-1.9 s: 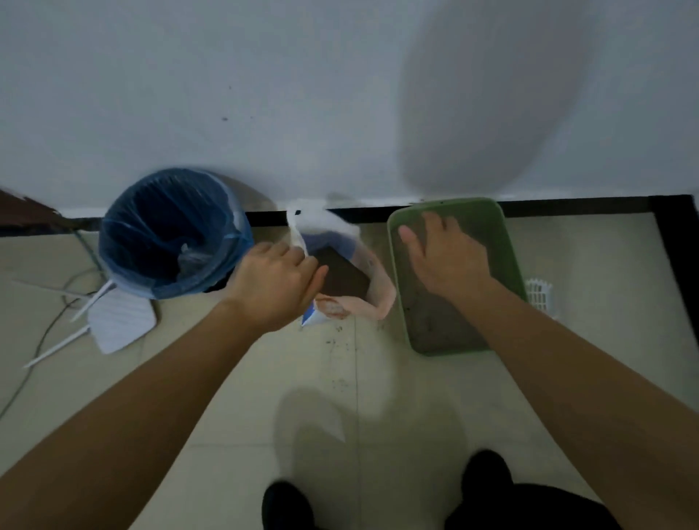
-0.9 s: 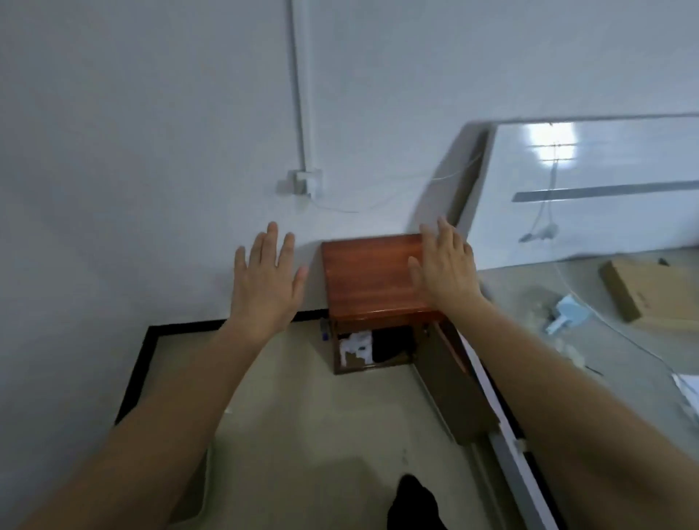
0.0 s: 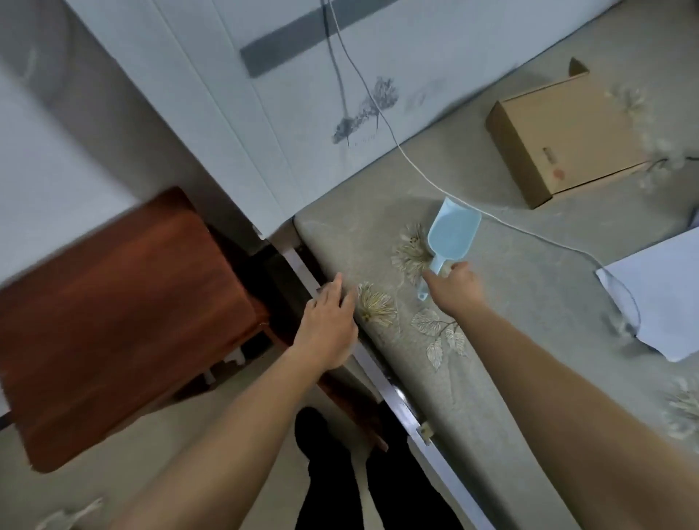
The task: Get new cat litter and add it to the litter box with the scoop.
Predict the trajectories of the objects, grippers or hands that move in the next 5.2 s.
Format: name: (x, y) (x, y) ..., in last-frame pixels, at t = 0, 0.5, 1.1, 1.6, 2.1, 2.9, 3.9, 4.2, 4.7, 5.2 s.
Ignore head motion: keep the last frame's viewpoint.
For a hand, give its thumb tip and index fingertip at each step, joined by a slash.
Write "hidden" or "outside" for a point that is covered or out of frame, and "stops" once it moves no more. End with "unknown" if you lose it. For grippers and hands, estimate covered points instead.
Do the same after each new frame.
light blue plastic scoop: (451, 235) (396, 234) outside outside outside outside outside outside outside outside
left hand: (352, 317)/(351, 284) (308, 312)/(309, 295) outside outside outside outside outside outside outside outside
right hand: (425, 272)/(451, 271) (400, 279)/(404, 283) outside outside outside outside outside outside outside outside

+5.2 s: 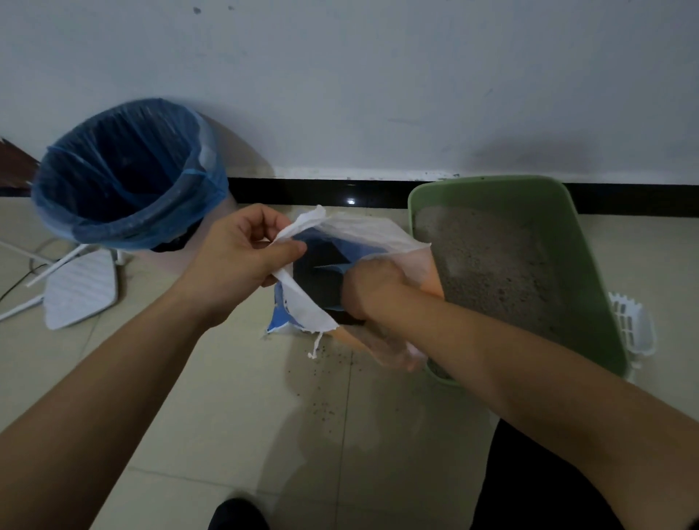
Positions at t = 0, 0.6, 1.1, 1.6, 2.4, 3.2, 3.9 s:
light blue plastic scoop: (333, 279) (330, 287) (299, 292) (306, 257) (319, 277) (385, 272) (556, 297)
white, blue and orange cat litter bag: (344, 286) (329, 291) (291, 301) (304, 265) (304, 291) (327, 298) (408, 315)
left hand: (304, 247)/(298, 238) (310, 247)/(305, 243) (280, 244)/(270, 251) (282, 193)/(270, 202) (241, 219)/(242, 238) (275, 210)/(283, 212) (358, 224)/(352, 188)
right hand: (354, 289)/(357, 290) (338, 295)/(351, 303) (311, 294)/(319, 303) (318, 263)/(320, 270) (358, 291)/(372, 324) (447, 287)/(479, 325) (583, 302)/(589, 323)

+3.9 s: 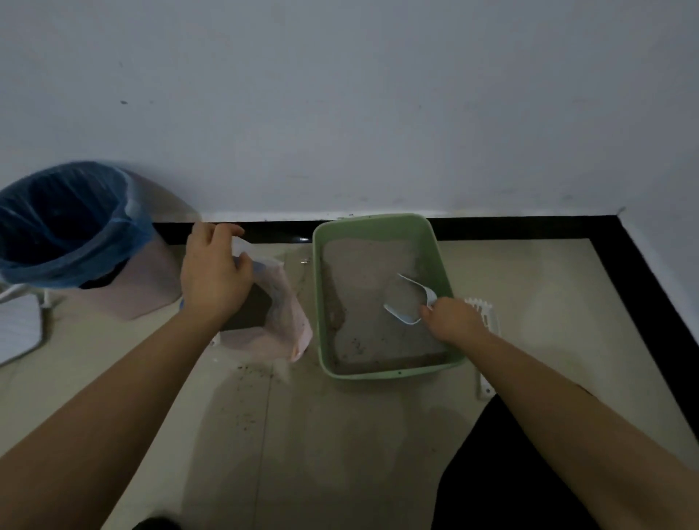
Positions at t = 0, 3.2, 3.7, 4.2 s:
light blue plastic scoop: (410, 299) hidden hidden (204, 292)
white, blue and orange cat litter bag: (262, 308) (175, 299) (179, 301) (173, 303)
left hand: (243, 253)/(237, 228) (160, 252)/(167, 257) (163, 255)/(174, 264) (158, 250)/(166, 256)
right hand: (423, 301)/(434, 317) (227, 300)/(232, 305) unknown

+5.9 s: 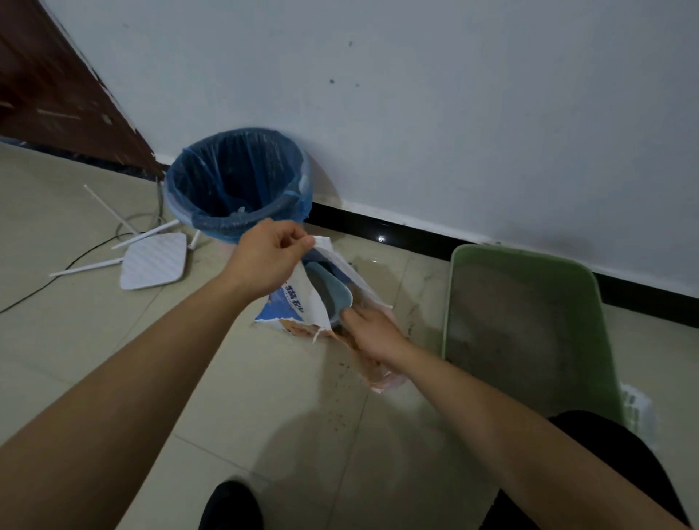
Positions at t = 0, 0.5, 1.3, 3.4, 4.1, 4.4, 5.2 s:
light blue plastic scoop: (331, 293) (365, 313) (582, 337) hidden hidden hidden (406, 307)
white, blue and orange cat litter bag: (317, 301) (327, 312) (357, 316) (330, 297) (320, 300) (327, 298) (377, 314)
left hand: (313, 233)/(312, 248) (314, 242)/(315, 249) (367, 255)/(365, 259) (325, 245)/(326, 256) (325, 270)/(329, 282) (310, 251)/(316, 260) (359, 249)/(366, 259)
right hand: (344, 309)/(338, 330) (399, 331)/(397, 357) (613, 352)/(632, 390) unknown

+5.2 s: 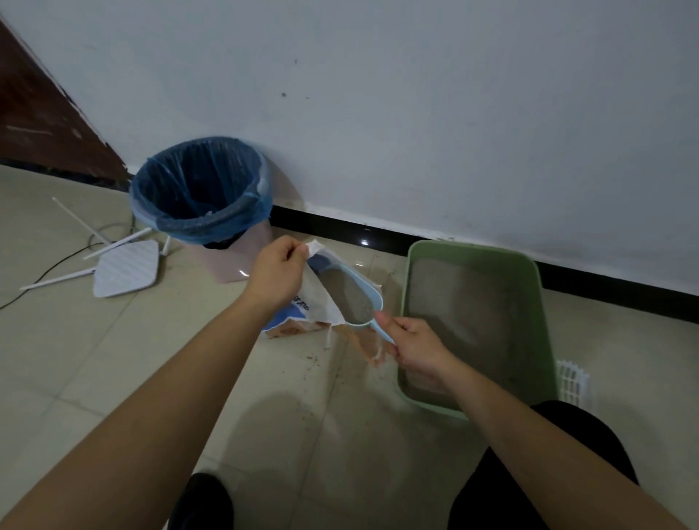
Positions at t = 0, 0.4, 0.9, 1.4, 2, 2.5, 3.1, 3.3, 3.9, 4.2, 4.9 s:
light blue plastic scoop: (352, 295) (419, 301) (499, 314) (487, 325) (417, 326) hidden hidden hidden (311, 319) (310, 311) (295, 310)
white, blue and orange cat litter bag: (320, 301) (338, 306) (344, 317) (344, 310) (322, 301) (317, 304) (306, 311) (314, 337) (316, 327) (302, 316) (297, 311)
left hand: (301, 243)/(309, 252) (324, 243)/(330, 252) (322, 258)/(326, 274) (326, 283)/(324, 264) (325, 336)/(307, 327) (282, 327)/(276, 321) (256, 327)/(249, 311) (238, 277)/(251, 296) (308, 296)/(308, 289) (306, 275)/(305, 271) (297, 288)/(296, 283)
right hand: (377, 311)/(371, 336) (461, 320)/(453, 351) (508, 336)/(515, 363) (511, 354)/(510, 355) (472, 364)/(462, 356) (321, 320)/(333, 317) (312, 325)/(318, 309) (327, 327)/(336, 321) (316, 327)/(317, 318) (310, 332)/(315, 334) (288, 317)/(289, 320)

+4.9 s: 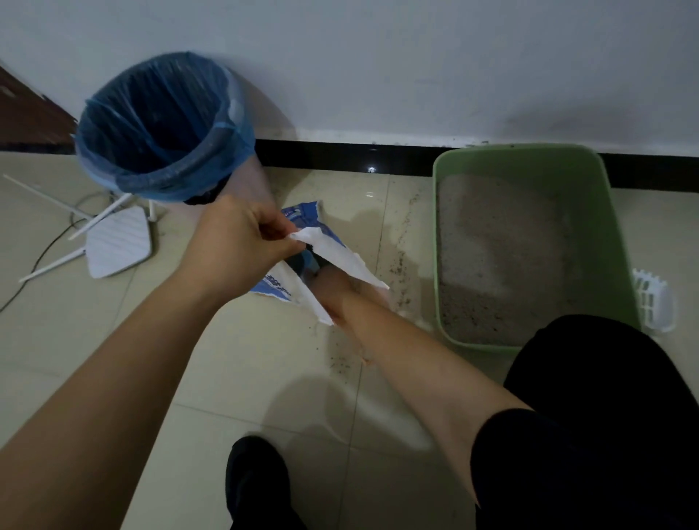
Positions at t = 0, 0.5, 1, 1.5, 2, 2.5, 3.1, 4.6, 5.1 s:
light blue plastic scoop: (309, 262) (301, 264) (341, 284) (485, 214) (532, 249) (545, 245) (490, 258) (403, 241) (403, 221)
white, blue and orange cat litter bag: (310, 269) (304, 277) (323, 289) (382, 265) (395, 262) (396, 263) (394, 262) (310, 230) (302, 224)
left hand: (304, 239)/(302, 232) (285, 229)/(277, 224) (299, 220)/(292, 226) (369, 178)/(362, 183) (360, 209)/(359, 219) (359, 206)/(349, 212) (349, 198)/(346, 205) (232, 168)/(229, 180) (219, 159)/(218, 175)
right hand: (303, 272)/(305, 274) (315, 277)/(313, 304) (376, 290)/(387, 328) (557, 234)/(542, 275) (569, 288)/(563, 271) (573, 265)/(572, 273) (521, 269)/(517, 280) (403, 273)/(406, 257) (358, 235)/(366, 237)

